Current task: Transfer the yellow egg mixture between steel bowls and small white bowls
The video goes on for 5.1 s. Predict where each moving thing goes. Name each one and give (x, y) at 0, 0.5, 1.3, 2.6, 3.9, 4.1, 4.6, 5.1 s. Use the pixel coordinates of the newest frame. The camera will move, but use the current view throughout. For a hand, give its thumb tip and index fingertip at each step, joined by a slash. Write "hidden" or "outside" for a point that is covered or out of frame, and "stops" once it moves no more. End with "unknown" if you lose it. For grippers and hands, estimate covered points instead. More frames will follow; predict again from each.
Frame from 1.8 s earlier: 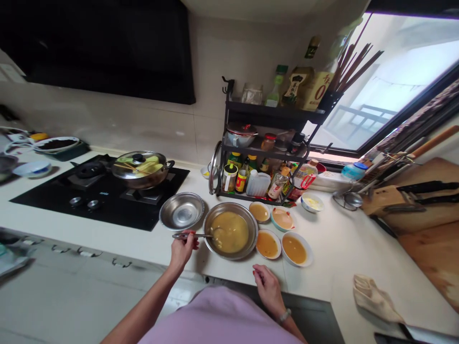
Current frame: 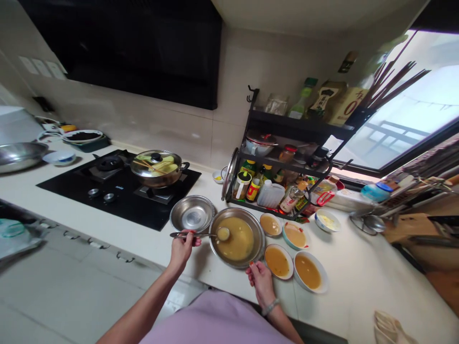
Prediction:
steel ladle: (201, 234) (191, 222) (188, 217) (188, 214) (208, 228) (206, 227) (201, 223) (177, 213)
left hand: (194, 230)/(194, 231) (182, 219)/(184, 220) (182, 222)/(187, 220) (181, 210)/(183, 211) (204, 225)/(206, 226) (200, 221)/(202, 224) (194, 217)/(196, 219) (170, 211)/(173, 212)

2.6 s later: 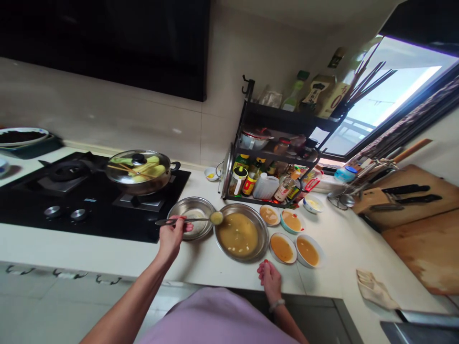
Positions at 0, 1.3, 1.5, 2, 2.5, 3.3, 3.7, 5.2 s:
steel ladle: (191, 220) (215, 230) (212, 229) (206, 226) (178, 221) (214, 233) (214, 231) (209, 229)
left hand: (183, 216)/(185, 217) (210, 227)/(211, 229) (204, 225)/(206, 227) (198, 222)/(200, 223) (171, 220)/(173, 220) (213, 239)/(216, 237) (208, 226)/(208, 229) (206, 234)/(208, 232)

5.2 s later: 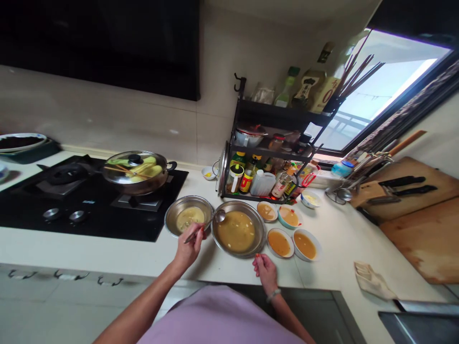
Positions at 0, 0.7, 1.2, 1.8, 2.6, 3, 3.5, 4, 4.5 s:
steel ladle: (206, 226) (206, 228) (184, 220) (179, 222) (213, 230) (202, 226) (173, 220) (196, 226) (212, 229)
left hand: (202, 230)/(205, 228) (199, 222)/(200, 225) (174, 218)/(176, 218) (179, 228)/(180, 224) (207, 224)/(208, 228) (193, 222)/(195, 224) (168, 221)/(170, 220) (192, 232)/(196, 229) (207, 227)/(210, 229)

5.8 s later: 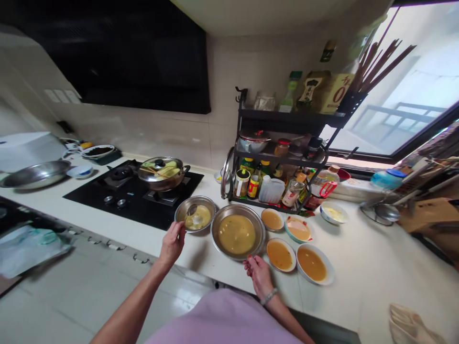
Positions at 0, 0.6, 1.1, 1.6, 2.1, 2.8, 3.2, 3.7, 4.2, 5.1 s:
steel ladle: (184, 219) (218, 230) (211, 225) (198, 224) (179, 215) (213, 229) (207, 227) (192, 219) (183, 215) (211, 228)
left hand: (185, 227)/(187, 226) (216, 233)/(218, 232) (204, 222)/(205, 223) (190, 221)/(191, 222) (176, 219)/(177, 217) (210, 231)/(213, 232) (200, 223)/(201, 224) (184, 217)/(185, 217) (181, 221)/(182, 219) (204, 223)/(206, 226)

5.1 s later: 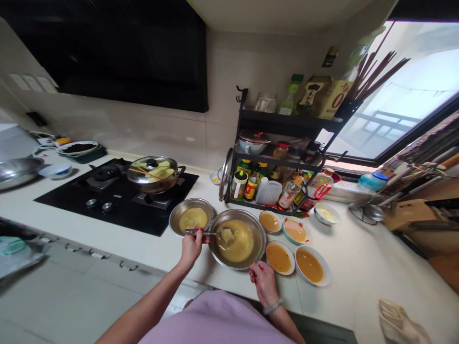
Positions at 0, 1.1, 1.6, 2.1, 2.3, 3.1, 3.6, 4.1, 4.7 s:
steel ladle: (209, 233) (179, 222) (204, 229) (207, 233) (203, 232) (178, 223) (207, 229) (206, 233) (183, 227)
left hand: (202, 228)/(204, 230) (175, 227)/(177, 225) (200, 232)/(201, 231) (200, 229)/(201, 230) (195, 228)/(197, 229) (177, 229)/(178, 227) (203, 233)/(205, 232) (198, 229)/(200, 231) (173, 225)/(174, 226)

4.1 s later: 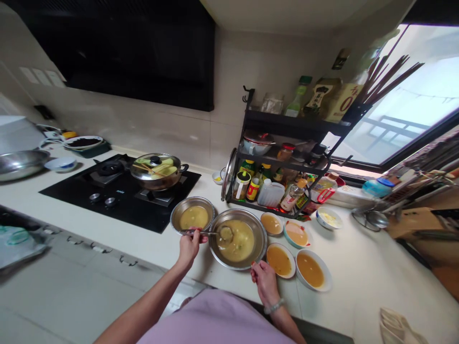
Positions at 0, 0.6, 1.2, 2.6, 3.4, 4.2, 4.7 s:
steel ladle: (207, 232) (184, 225) (182, 223) (182, 224) (196, 226) (202, 233) (190, 225)
left hand: (200, 228)/(201, 230) (175, 223)/(176, 223) (180, 229)/(182, 226) (173, 223)/(175, 222) (192, 232)/(194, 230) (195, 229)/(196, 230) (181, 223)/(182, 223)

